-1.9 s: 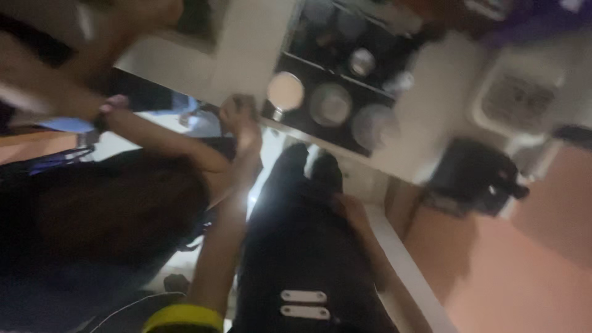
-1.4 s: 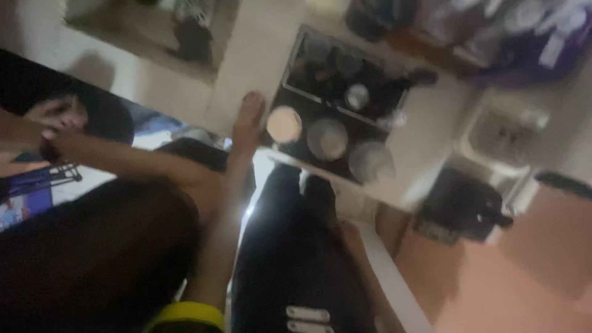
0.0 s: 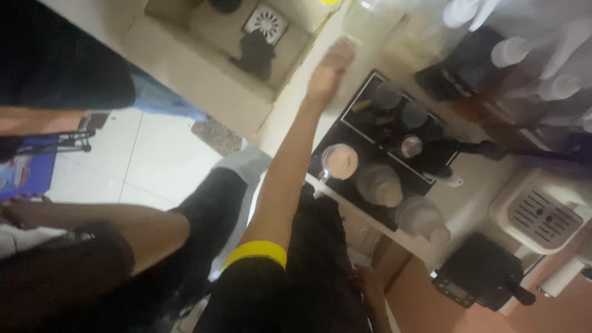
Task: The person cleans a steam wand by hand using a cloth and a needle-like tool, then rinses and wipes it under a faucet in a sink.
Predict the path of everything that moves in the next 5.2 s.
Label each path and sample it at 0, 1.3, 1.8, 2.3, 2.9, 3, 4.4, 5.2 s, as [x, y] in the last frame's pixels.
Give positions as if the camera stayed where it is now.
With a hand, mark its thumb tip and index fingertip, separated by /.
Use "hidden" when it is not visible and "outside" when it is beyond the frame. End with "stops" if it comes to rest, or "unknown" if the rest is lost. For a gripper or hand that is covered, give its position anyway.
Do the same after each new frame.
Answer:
gray cloth: hidden hidden hidden hidden hidden hidden [363, 204] [303, 175]
left hand: [341, 72]/[353, 55] [183, 48]/[181, 36] [310, 142]/[312, 130] [318, 196]/[317, 193] [347, 218]/[347, 203] [351, 224]/[361, 207] [252, 72]/[254, 61] [255, 44]/[250, 37]
right hand: [363, 266]/[356, 267] [378, 169]/[379, 171] [366, 208]/[365, 210] [337, 219]/[335, 216] [344, 220]/[349, 209] [350, 222]/[354, 207] [371, 200]/[375, 200] [309, 177]/[321, 161]

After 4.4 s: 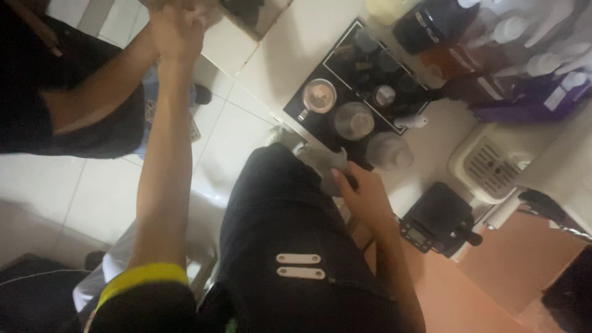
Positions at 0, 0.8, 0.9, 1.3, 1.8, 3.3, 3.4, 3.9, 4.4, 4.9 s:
gray cloth: [326, 166] [259, 136] [263, 102] [269, 84] stops
left hand: [190, 21]/[190, 6] outside outside outside/[196, 4] outside/[179, 2] outside outside outside outside outside
right hand: [334, 171]/[338, 170] [271, 148]/[282, 130] [270, 117]/[284, 95] outside outside outside outside outside outside outside

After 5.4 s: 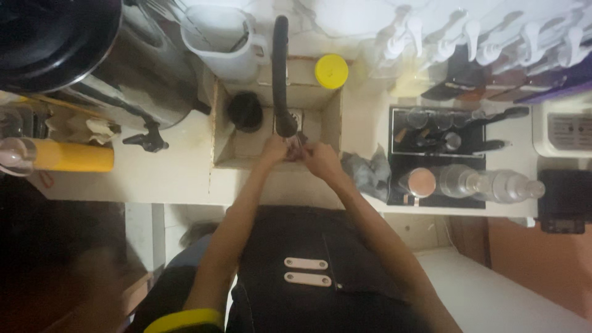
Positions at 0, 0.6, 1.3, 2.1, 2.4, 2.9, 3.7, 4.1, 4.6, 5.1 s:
thin metal frother whisk: [300, 145] [293, 149] [298, 143] [291, 143] [291, 143] [293, 142] [353, 102] [409, 65] [463, 84] [428, 92]
left hand: [291, 141]/[294, 146] [287, 146]/[288, 141] [290, 136]/[295, 145] [283, 128]/[287, 129] [289, 148]/[289, 139] [285, 142]/[290, 136] [305, 139]/[306, 130] [301, 140]/[302, 134] stops
right hand: [304, 153]/[303, 152] [300, 150]/[298, 151] [303, 145]/[299, 142] [296, 139]/[296, 137] [291, 142]/[290, 137] [305, 127]/[302, 123] [364, 113]/[353, 111] [415, 95]/[409, 91] [431, 97]/[436, 103] [410, 110]/[416, 106]

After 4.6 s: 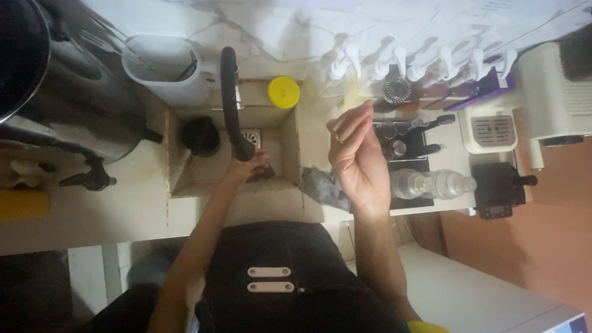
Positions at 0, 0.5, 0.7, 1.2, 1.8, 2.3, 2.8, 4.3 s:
thin metal frother whisk: [390, 94] [369, 103] [294, 131] [274, 151] [268, 158] [268, 158] [263, 158] [455, 81]
left hand: [264, 159]/[265, 153] [266, 157]/[264, 152] [261, 151]/[262, 149] [256, 147]/[264, 148] [252, 143]/[261, 142] [264, 153]/[266, 141] [249, 151]/[262, 140] [268, 158]/[270, 156]
right hand: [367, 107]/[370, 112] [357, 120]/[360, 116] [325, 130]/[321, 131] [289, 146]/[289, 147] [274, 166]/[273, 168] [275, 166]/[268, 165] [276, 163]/[266, 164] [438, 118]/[413, 117]

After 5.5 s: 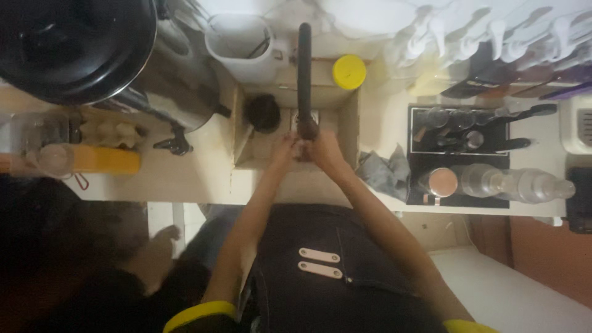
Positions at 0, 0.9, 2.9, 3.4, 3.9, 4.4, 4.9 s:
dark brown rag: [310, 153] [310, 153] [310, 153] [310, 153] [305, 136] [315, 155] [303, 136]
left hand: [294, 135]/[300, 135] [303, 142]/[305, 138] [238, 73]/[249, 71] [248, 82]/[250, 78] [310, 150]/[309, 147] [310, 143]/[313, 138] [291, 127]/[299, 130]
right hand: [304, 139]/[309, 137] [313, 137]/[315, 133] [382, 42]/[375, 39] [309, 123]/[300, 126] [331, 149]/[326, 150] [316, 155]/[321, 144] [323, 127]/[321, 125]

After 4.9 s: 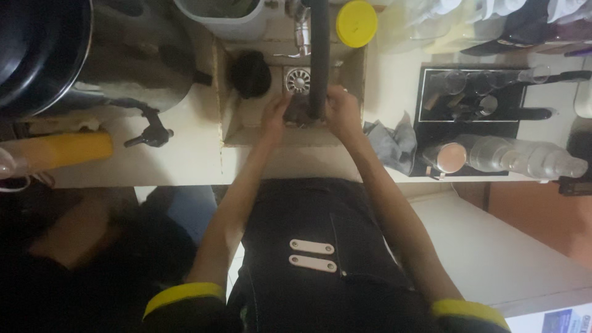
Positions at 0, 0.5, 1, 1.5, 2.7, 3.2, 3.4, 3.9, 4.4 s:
dark brown rag: [300, 111] [311, 118] [313, 117] [313, 111] hidden [308, 115] [312, 115] [314, 126] [319, 123]
left hand: [285, 97]/[294, 99] [314, 100]/[313, 106] [325, 107]/[325, 101] [315, 130]/[315, 106] [317, 96]/[324, 102] [298, 100]/[309, 106] [315, 109]/[316, 110] [317, 106]/[322, 111] [311, 108]/[318, 111]
right hand: [323, 98]/[321, 95] [310, 112]/[311, 112] [326, 108]/[329, 103] [323, 125]/[323, 116] [304, 114]/[309, 104] [322, 126]/[323, 121] [320, 117]/[321, 113] [323, 107]/[328, 109] [317, 113]/[321, 108]

